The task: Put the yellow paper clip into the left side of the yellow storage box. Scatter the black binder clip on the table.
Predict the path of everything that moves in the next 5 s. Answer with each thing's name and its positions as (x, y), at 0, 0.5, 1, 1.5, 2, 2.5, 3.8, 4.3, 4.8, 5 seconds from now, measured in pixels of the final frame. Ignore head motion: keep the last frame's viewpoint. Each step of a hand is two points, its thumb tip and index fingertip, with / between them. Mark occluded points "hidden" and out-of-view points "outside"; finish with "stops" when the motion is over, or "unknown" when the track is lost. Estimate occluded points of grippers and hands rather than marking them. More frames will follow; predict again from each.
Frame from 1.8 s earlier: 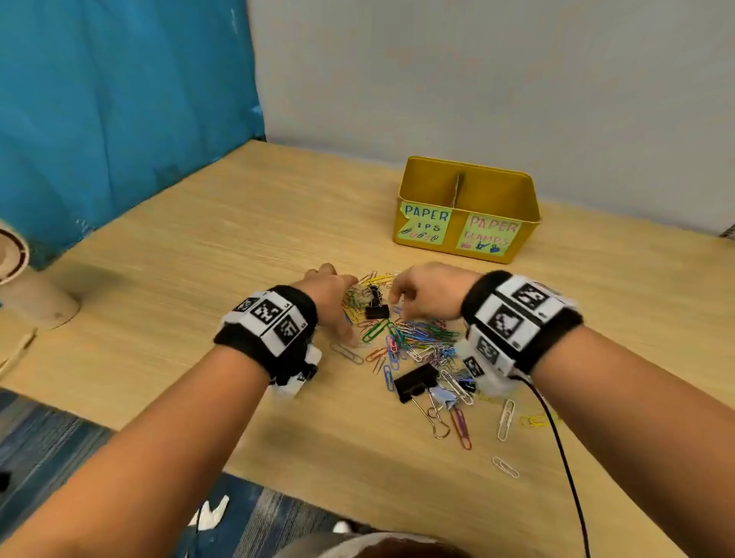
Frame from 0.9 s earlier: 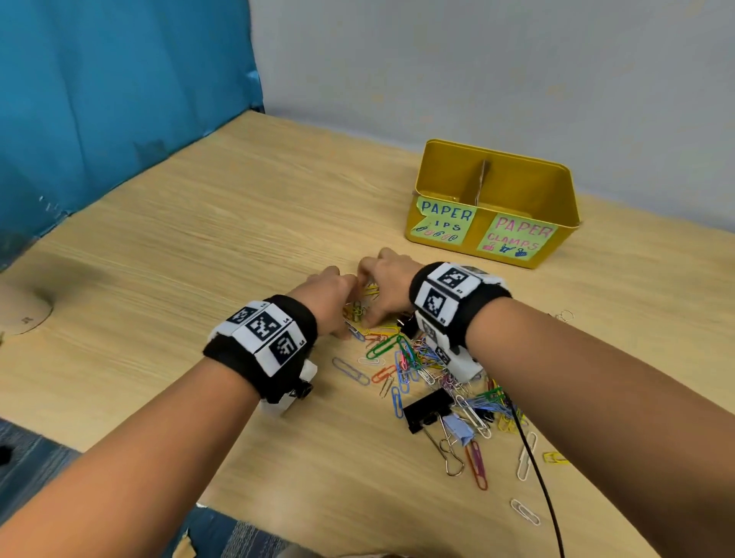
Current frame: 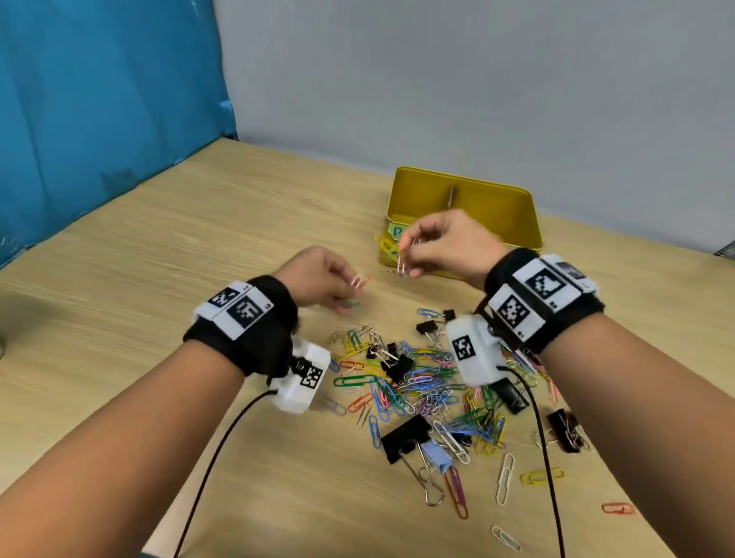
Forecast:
black binder clip: (399, 367) (399, 367) (399, 367) (399, 367) (399, 367) (399, 367) (395, 358) (400, 327) (392, 301) (392, 301)
tiny black binder clip: hidden hidden hidden hidden hidden hidden hidden (388, 361) (375, 370) (380, 368)
bunch of yellow paper clips: (394, 250) (415, 204) hidden hidden hidden hidden hidden hidden hidden hidden
few yellow and mixed paper clips: (354, 342) (354, 342) (354, 342) (351, 342) (353, 339) (362, 306) hidden hidden hidden hidden
left hand: (350, 299)/(356, 293) (407, 194)/(407, 192) (379, 239)/(380, 238) (343, 372)/(353, 320) (340, 345)/(339, 335) (339, 312)/(348, 312) (375, 352)/(377, 343) (369, 354)/(374, 334) (361, 363)/(364, 346) (378, 359)/(374, 346)
right hand: (404, 258)/(403, 252) (426, 200)/(415, 202) (438, 213)/(420, 210) (360, 353)/(352, 315) (356, 338)/(353, 326) (374, 311)/(362, 308) (427, 328)/(407, 337) (397, 339)/(396, 317) (397, 331)/(392, 325) (415, 313)/(405, 304)

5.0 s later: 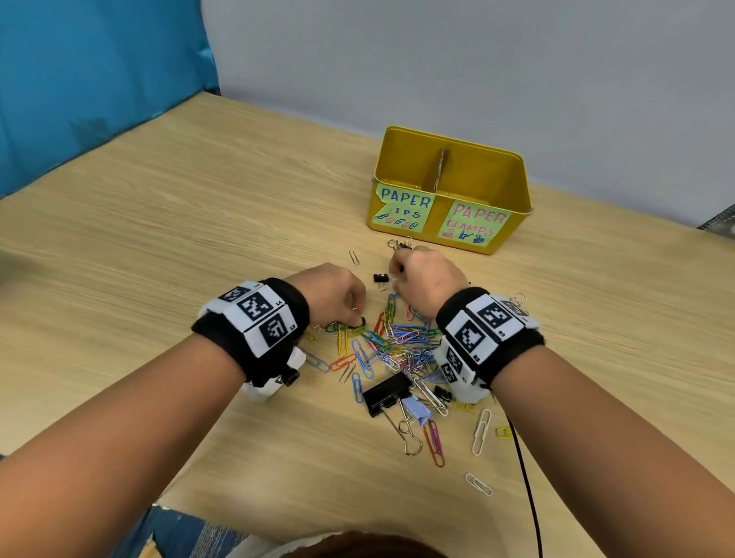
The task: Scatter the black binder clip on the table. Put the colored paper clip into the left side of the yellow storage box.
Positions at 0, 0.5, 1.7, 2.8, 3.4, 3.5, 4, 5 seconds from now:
tiny black binder clip: (361, 321) (363, 277) stops
bunch of colored paper clips: (400, 343) (400, 343) (400, 343) (400, 343) (381, 321) (380, 321) (398, 285) (392, 339)
left hand: (362, 320)/(359, 308) (343, 282)/(367, 255) (367, 317)/(393, 309) (367, 333)/(383, 313) (358, 346)/(363, 307) (362, 330)/(365, 309) (370, 289)/(377, 283) (382, 286)/(396, 285)
right hand: (401, 277)/(390, 268) (432, 288)/(406, 289) (423, 295)/(425, 287) (399, 315)/(394, 316) (383, 333)/(382, 307) (385, 335)/(385, 316) (413, 276)/(408, 273) (428, 281)/(409, 283)

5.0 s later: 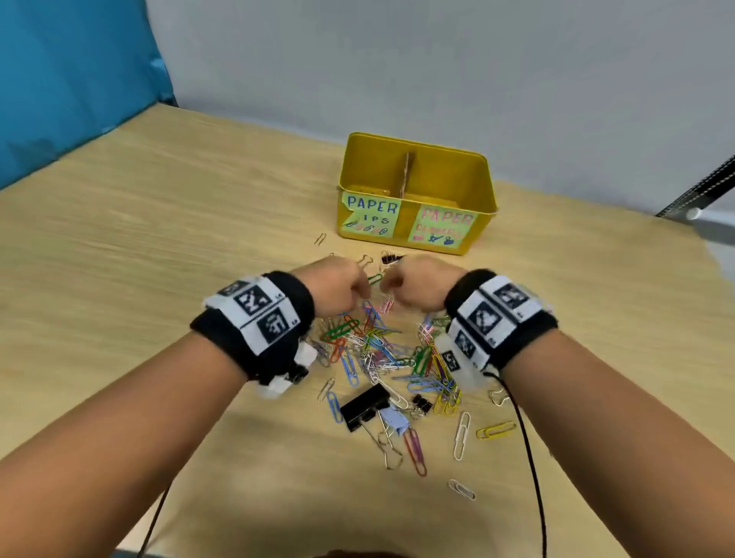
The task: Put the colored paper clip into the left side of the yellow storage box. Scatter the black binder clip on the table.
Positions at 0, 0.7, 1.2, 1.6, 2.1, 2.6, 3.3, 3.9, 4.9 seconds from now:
bunch of colored paper clips: (373, 343) (373, 343) (373, 343) (373, 343) (365, 356) (368, 319) (378, 170) (370, 189) (370, 189)
left hand: (354, 296)/(369, 293) (283, 317)/(291, 292) (294, 243)/(320, 218) (279, 312)/(300, 287) (340, 404)/(357, 321) (340, 327)/(347, 322) (379, 156)/(375, 158) (388, 305)/(414, 299) (428, 338)/(455, 328)
right hand: (400, 288)/(382, 291) (387, 303)/(366, 312) (393, 325)/(352, 327) (376, 306)/(357, 300) (383, 373)/(371, 322) (385, 326)/(391, 322) (383, 155)/(385, 151) (447, 298)/(433, 298) (511, 314)/(489, 303)

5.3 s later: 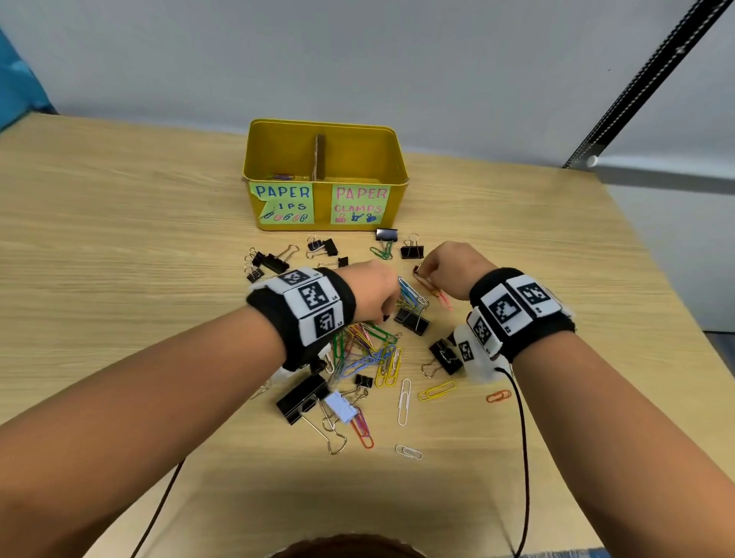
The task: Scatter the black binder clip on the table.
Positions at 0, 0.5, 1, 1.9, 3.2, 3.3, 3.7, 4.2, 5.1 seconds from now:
large black binder clip: (302, 397) (302, 397) (302, 397) (302, 397) (302, 397) (309, 430) (286, 426) (283, 452) (283, 452)
light blue binder clip: (340, 406) (340, 406) (340, 406) (340, 406) (340, 406) (340, 406) (340, 406) (344, 434) (312, 495)
black binder clip: (411, 321) (399, 334) (453, 297) (459, 271) stops
bunch of colored paper clips: (364, 349) (364, 349) (364, 349) (364, 349) (364, 349) (364, 349) (364, 349) (364, 349) (320, 350)
left hand: (384, 308)/(389, 307) (380, 281)/(407, 268) (366, 299)/(393, 293) (354, 307)/(384, 306) (338, 410)/(325, 388) (325, 420)/(313, 405) (332, 407)/(327, 388) (344, 446)/(366, 419) (270, 373)/(272, 360)
right hand: (434, 268)/(418, 275) (388, 311)/(407, 314) (452, 264)/(437, 256) (407, 306)/(392, 310) (353, 369)/(370, 355) (362, 372)/(373, 356) (360, 388)/(358, 387) (387, 427)/(383, 432) (344, 400)/(364, 375)

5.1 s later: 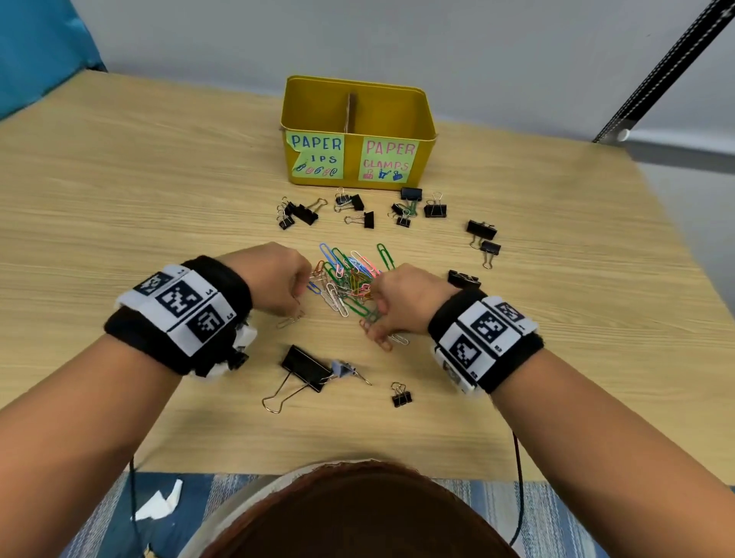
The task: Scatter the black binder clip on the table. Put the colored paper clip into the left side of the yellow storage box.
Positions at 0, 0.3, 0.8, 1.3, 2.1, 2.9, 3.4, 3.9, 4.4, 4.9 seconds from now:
bunch of colored paper clips: (348, 280) (363, 282) (385, 295) (364, 293) (369, 298) (365, 276) (363, 187) (324, 111) (314, 136) (314, 136)
left hand: (299, 307)/(302, 295) (311, 296)/(328, 292) (354, 269)/(398, 249) (264, 299)/(288, 287) (334, 305)/(340, 292) (340, 280)/(343, 262) (335, 213)/(344, 200) (318, 102)/(314, 97) (390, 171)/(403, 172) (377, 218)/(399, 220)
right hand: (365, 336)/(386, 311) (393, 298)/(394, 287) (493, 329)/(479, 331) (424, 345)/(416, 318) (414, 313)/(399, 306) (371, 285)/(372, 265) (373, 200)/(367, 181) (312, 92)/(312, 92) (433, 175)/(423, 174) (412, 217)/(411, 209)

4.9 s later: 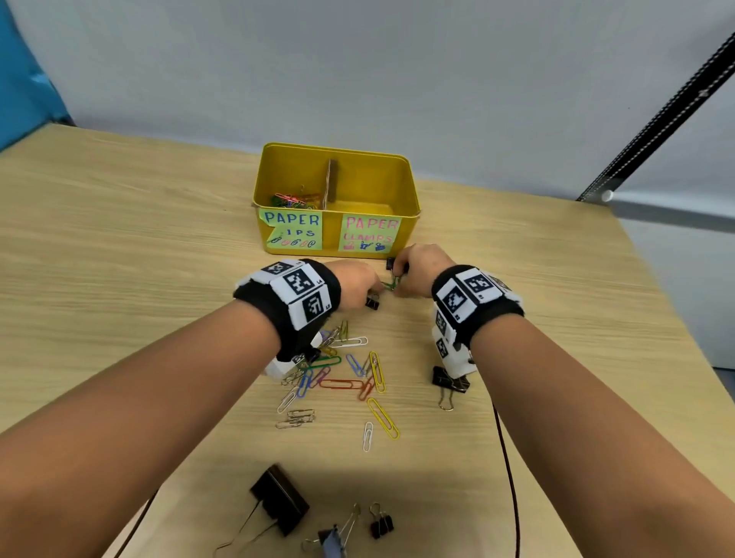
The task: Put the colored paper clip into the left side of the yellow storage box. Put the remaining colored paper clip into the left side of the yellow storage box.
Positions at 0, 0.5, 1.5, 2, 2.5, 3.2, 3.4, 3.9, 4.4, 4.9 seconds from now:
small bunch of colored paper clips: (336, 370) (336, 370) (324, 381) (332, 378) (336, 369) (331, 374) (333, 364) (326, 312) (296, 190) (275, 201)
left hand: (357, 293)/(382, 291) (370, 287)/(398, 275) (292, 389)/(319, 349) (293, 425)/(299, 360) (325, 405)/(319, 331) (311, 386)/(318, 357) (307, 370)/(314, 359) (293, 328)/(283, 321) (286, 184)/(279, 173) (237, 238)/(247, 233)
right hand: (396, 290)/(395, 281) (413, 288)/(401, 286) (376, 391)/(366, 371) (375, 442)/(384, 399) (367, 330)/(332, 312) (329, 401)/(327, 352) (334, 381)/(331, 355) (353, 316)/(342, 308) (308, 168)/(296, 165) (323, 268)/(317, 265)

